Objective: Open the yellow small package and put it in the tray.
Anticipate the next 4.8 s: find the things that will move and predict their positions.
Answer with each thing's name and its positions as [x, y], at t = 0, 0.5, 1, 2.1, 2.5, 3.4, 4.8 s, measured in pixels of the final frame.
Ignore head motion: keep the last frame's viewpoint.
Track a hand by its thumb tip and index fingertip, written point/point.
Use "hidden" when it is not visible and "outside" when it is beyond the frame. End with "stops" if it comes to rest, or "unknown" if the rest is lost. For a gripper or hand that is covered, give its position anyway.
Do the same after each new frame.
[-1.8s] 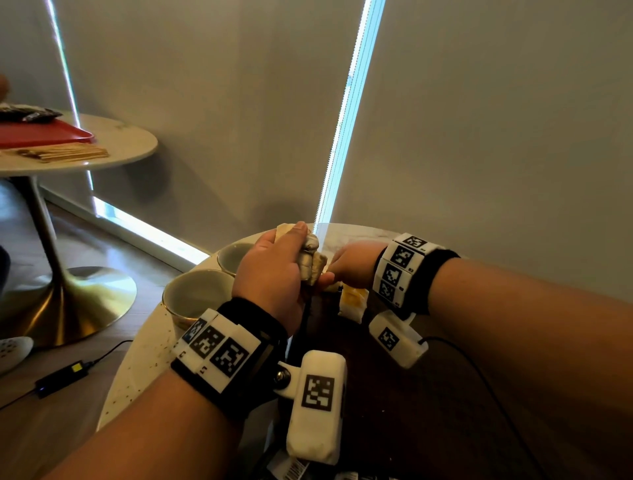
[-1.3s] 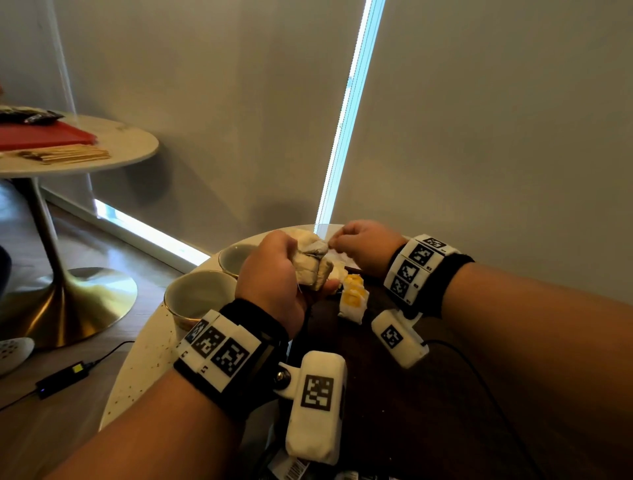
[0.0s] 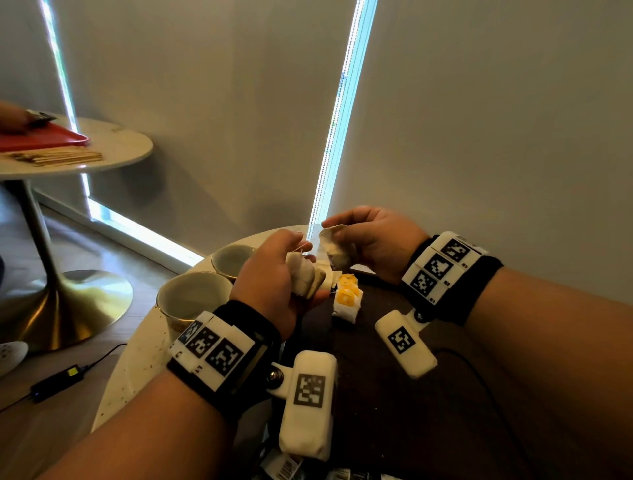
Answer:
bunch of white tea bags: [306, 274] [303, 267] [290, 257] [291, 259] [293, 260] [302, 263] [318, 279]
white tea bag: [336, 247] [362, 225] [331, 248] hidden hidden hidden hidden
left hand: [304, 231]/[317, 243] [294, 222]/[311, 234] [276, 217]/[297, 226] [274, 218]/[299, 226] [274, 219]/[301, 226] [288, 226]/[304, 233] [314, 243]/[320, 240]
right hand: [335, 239]/[325, 230] [360, 203]/[359, 205] [338, 235]/[339, 234] [329, 256]/[331, 255] [318, 277]/[329, 281] [316, 232]/[324, 236] [327, 237]/[324, 228]

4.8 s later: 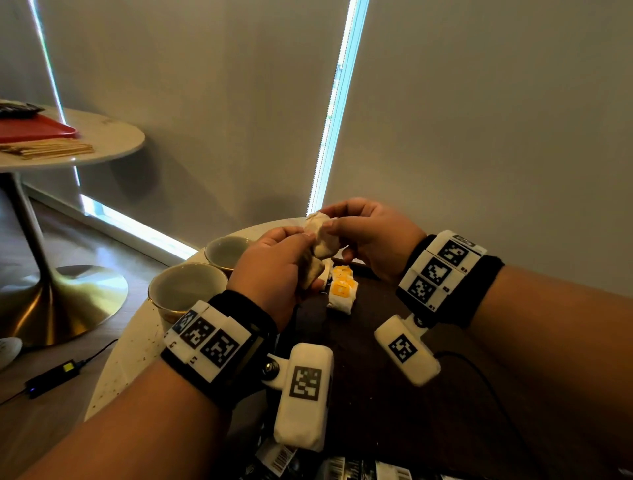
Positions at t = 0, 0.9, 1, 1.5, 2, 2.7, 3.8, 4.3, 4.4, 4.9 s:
bunch of white tea bags: [313, 269] [294, 246] [293, 246] [294, 247] [294, 247] [305, 265] [313, 265] [297, 238] stops
white tea bag: [321, 235] [313, 285] [315, 286] [317, 282] hidden hidden hidden hidden hidden hidden
white tea bag: hidden hidden hidden hidden hidden [295, 253] [313, 236] [334, 239] [325, 259] [316, 279]
left hand: [309, 234]/[314, 230] [284, 213]/[292, 217] [283, 212]/[288, 213] [282, 212]/[289, 214] [284, 212]/[290, 216] [276, 215]/[296, 221] [309, 231]/[319, 234] [299, 239]/[293, 215] stops
right hand: [321, 227]/[319, 219] [312, 267]/[324, 266] [315, 268]/[327, 264] [327, 264]/[330, 263] [312, 290]/[301, 289] [288, 244]/[299, 238] [319, 230]/[318, 226] [341, 239]/[343, 232] [331, 258]/[332, 253] [316, 263]/[328, 264]

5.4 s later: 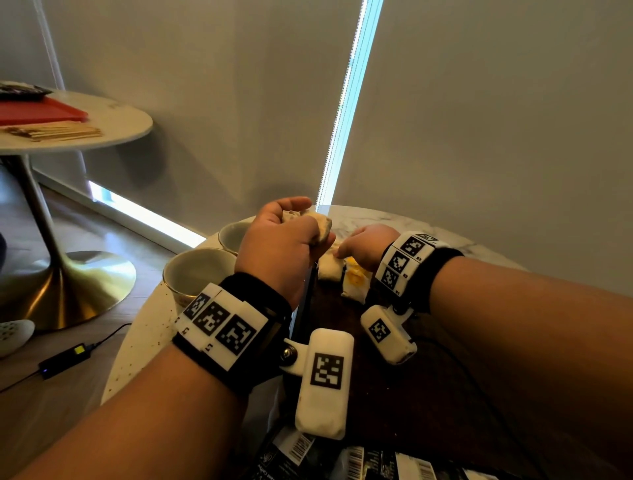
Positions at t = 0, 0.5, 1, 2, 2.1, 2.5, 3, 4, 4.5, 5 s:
bunch of white tea bags: [315, 225] [315, 226] [316, 226] [317, 226] [316, 226] [317, 226] [320, 231] [303, 221] [299, 227] [307, 222]
white tea bag: hidden hidden hidden hidden hidden hidden hidden [347, 218] [347, 228] [346, 241]
tea bag with yellow tag: [356, 284] [356, 284] [356, 284] [356, 285] [353, 283] [353, 279] [351, 269] [357, 277] stops
left hand: [318, 226]/[312, 200] [318, 228]/[313, 199] [317, 227]/[312, 201] [319, 229]/[313, 202] [319, 229]/[314, 201] [318, 227]/[313, 201] [321, 233]/[318, 203] [331, 225]/[322, 207] [327, 222]/[329, 221] [303, 219]/[306, 196]
right hand: [336, 251]/[346, 247] [331, 252]/[331, 256] [321, 278]/[318, 280] [352, 269]/[359, 263] [351, 295]/[355, 270] [355, 289]/[351, 260] [348, 287]/[343, 283] [346, 228]/[348, 219] [347, 227]/[347, 205] [353, 238]/[352, 232]

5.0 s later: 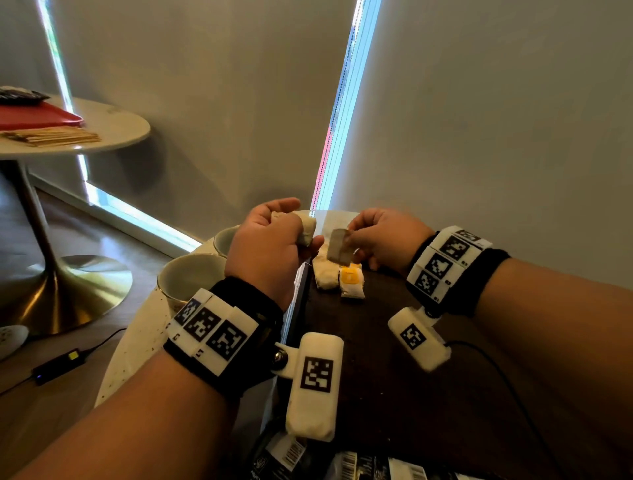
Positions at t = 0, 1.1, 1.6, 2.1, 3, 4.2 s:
bunch of white tea bags: [302, 228] [305, 227] [295, 222] [305, 224] [288, 226] [304, 231]
white tea bag: [340, 246] [323, 280] [323, 280] [323, 280] [323, 280] hidden
white tea bag: hidden hidden [315, 227] [318, 235] [331, 232] [320, 288]
left hand: [297, 224]/[301, 202] [300, 226]/[298, 201] [315, 230]/[297, 199] [307, 226]/[310, 205] [318, 225]/[312, 212] [299, 222]/[302, 202]
right hand: [348, 243]/[346, 238] [331, 251]/[335, 251] [314, 218]/[322, 220] [329, 238]/[334, 231] [334, 235]/[336, 232] [321, 275]/[323, 276]

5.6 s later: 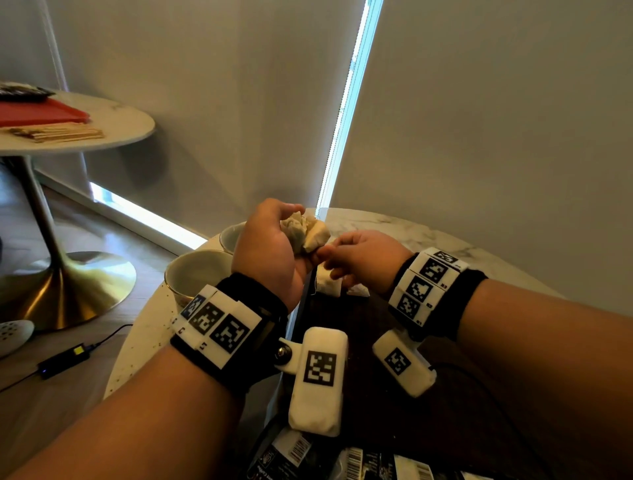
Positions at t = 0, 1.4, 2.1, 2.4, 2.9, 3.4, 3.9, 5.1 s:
bunch of white tea bags: [305, 233] [315, 243] [306, 238] [306, 238] [300, 228] [307, 244] stops
white tea bag: hidden [332, 228] [346, 235] [367, 223] [339, 242] [350, 244] [325, 288] hidden
left hand: [296, 209]/[310, 211] [322, 224]/[328, 213] [306, 218]/[309, 204] [302, 218]/[300, 201] [328, 225]/[332, 223] [312, 211]/[309, 210] [310, 209]/[308, 206] [298, 214]/[309, 220]
right hand: [323, 251]/[321, 260] [335, 233]/[339, 219] [358, 235]/[353, 224] [380, 230]/[369, 216] [347, 234]/[337, 222] [363, 247]/[347, 231] [340, 278]/[324, 273] [325, 284]/[316, 280]

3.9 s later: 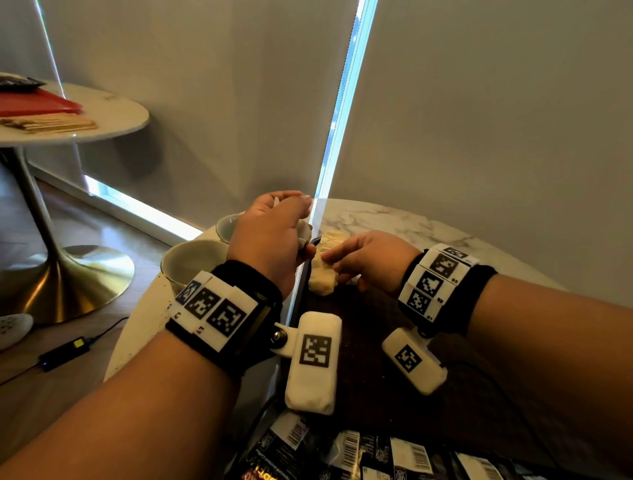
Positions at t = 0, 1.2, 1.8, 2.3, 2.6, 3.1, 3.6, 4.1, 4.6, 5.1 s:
bunch of white tea bags: [303, 232] [303, 233] [298, 243] [300, 249] [299, 245] [298, 238] [296, 231] stops
white tea bag: hidden hidden [315, 237] [323, 229] [333, 230] [339, 226] [327, 276] stops
left hand: [306, 197]/[304, 195] [295, 203]/[306, 209] [295, 198]/[312, 212] [315, 213]/[321, 218] [326, 216]/[330, 220] [313, 209]/[323, 211] [298, 198]/[302, 201] [298, 201]/[304, 203] [291, 194]/[302, 202] [293, 193]/[303, 202]
right hand: [337, 267]/[321, 262] [323, 273]/[313, 269] [320, 227]/[313, 217] [336, 218]/[336, 216] [340, 214]/[336, 208] [344, 215]/[345, 215] [332, 264]/[331, 266] [327, 269]/[327, 273] [339, 258]/[337, 259] [320, 271]/[311, 271]

